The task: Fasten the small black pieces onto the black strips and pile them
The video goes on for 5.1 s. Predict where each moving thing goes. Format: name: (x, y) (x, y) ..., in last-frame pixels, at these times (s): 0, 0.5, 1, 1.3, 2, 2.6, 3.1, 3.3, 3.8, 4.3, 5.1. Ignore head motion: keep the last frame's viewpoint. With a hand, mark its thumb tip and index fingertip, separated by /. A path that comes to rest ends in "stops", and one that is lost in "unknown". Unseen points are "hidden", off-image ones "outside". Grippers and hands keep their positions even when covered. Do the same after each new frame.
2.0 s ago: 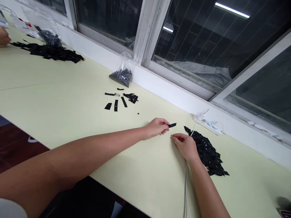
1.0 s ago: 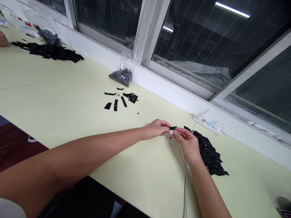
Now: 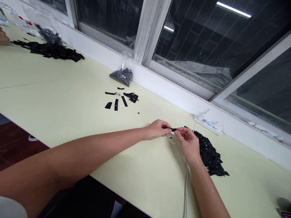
right hand: (175, 132)/(177, 130) (174, 132)/(175, 130) (173, 132)/(172, 129) (173, 132)/(173, 133) (173, 132)/(176, 132) (174, 132)/(174, 132) (175, 130)/(175, 131) (176, 131)/(176, 131) (174, 131)/(175, 131) (173, 131)/(173, 130) (171, 137)/(172, 140)

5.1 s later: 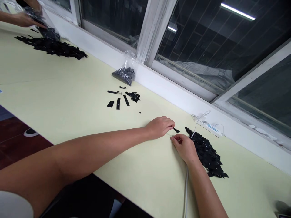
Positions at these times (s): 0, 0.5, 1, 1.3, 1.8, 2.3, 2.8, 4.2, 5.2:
black fabric strip: (175, 130) (175, 130) (177, 137) (176, 137) (175, 137) (175, 133) (175, 132) hidden hidden
left hand: (172, 127)/(173, 130) (172, 127)/(172, 130) (175, 134)/(176, 137) (174, 135)/(175, 136) (173, 135)/(174, 136) (172, 133)/(174, 134) (173, 133)/(175, 133) (152, 109)/(153, 113) (140, 103)/(142, 102)
right hand: (172, 138)/(173, 140) (173, 139)/(173, 141) (179, 132)/(181, 131) (176, 133)/(177, 132) (176, 133)/(176, 134) (173, 135)/(175, 132) (175, 133)/(177, 131) (188, 140)/(182, 139) unknown

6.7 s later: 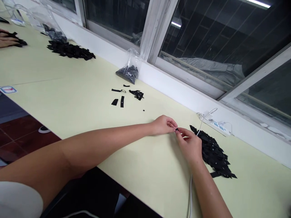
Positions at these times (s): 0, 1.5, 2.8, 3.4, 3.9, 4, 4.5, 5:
left hand: (176, 132)/(177, 129) (170, 136)/(177, 134) (172, 129)/(174, 131) (173, 129)/(176, 129) (175, 131)/(178, 131) (176, 132)/(178, 131) (176, 130)/(177, 130) (176, 128)/(178, 129)

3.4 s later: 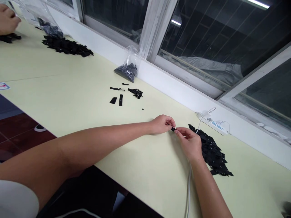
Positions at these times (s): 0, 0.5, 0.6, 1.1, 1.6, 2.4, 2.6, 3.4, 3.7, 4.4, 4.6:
black fabric strip: (174, 130) (176, 129) (176, 129) (177, 129) (177, 129) (177, 129) (177, 128) (178, 125) (178, 125) (179, 126) (179, 127)
left hand: (171, 128)/(175, 128) (174, 130)/(177, 130) (175, 131)/(177, 130) (175, 129)/(176, 129) (174, 127)/(176, 127) (176, 128)/(178, 129) (176, 127)/(177, 127) (178, 127)/(179, 126) stops

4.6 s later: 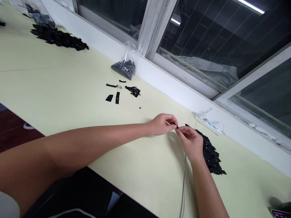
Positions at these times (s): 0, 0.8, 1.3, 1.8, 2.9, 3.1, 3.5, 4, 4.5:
black fabric strip: (176, 127) (179, 130) (179, 129) (180, 129) (183, 125) (183, 125) (179, 126) stops
left hand: (177, 127)/(178, 127) (176, 127)/(176, 127) (174, 127)/(176, 128) (175, 127)/(178, 127) (173, 124)/(175, 124) (166, 126)/(167, 127) (165, 128)/(165, 130) (167, 131)/(165, 132) (165, 133)/(165, 133)
right hand: (177, 130)/(178, 129) (175, 130)/(177, 127) (176, 130)/(176, 127) (177, 130)/(177, 129) (186, 129)/(184, 128) (185, 128)/(184, 128) (182, 129)/(181, 128) stops

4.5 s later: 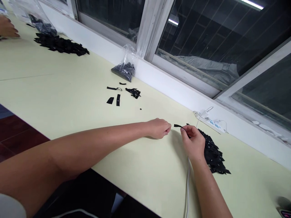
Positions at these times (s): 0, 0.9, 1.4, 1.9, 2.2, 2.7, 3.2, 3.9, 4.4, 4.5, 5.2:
black fabric strip: (180, 127) (175, 130) (176, 128) (177, 128) (178, 129) (188, 137) (188, 137) hidden hidden hidden hidden
left hand: (166, 133)/(166, 134) (176, 130)/(176, 127) (177, 131)/(176, 126) (176, 130)/(176, 127) (175, 129)/(176, 127) (177, 123)/(174, 119) (175, 121)/(162, 120) (162, 128)/(162, 130) (162, 123)/(162, 126) (163, 113)/(163, 117) (122, 101)/(121, 99)
right hand: (182, 129)/(182, 129) (175, 131)/(176, 130) (176, 131)/(177, 130) (177, 130)/(178, 129) (177, 131)/(177, 130) (209, 138)/(210, 138) (223, 135)/(216, 136) (189, 140)/(185, 137) (181, 137)/(174, 136) (181, 136)/(173, 134) (178, 134)/(172, 132)

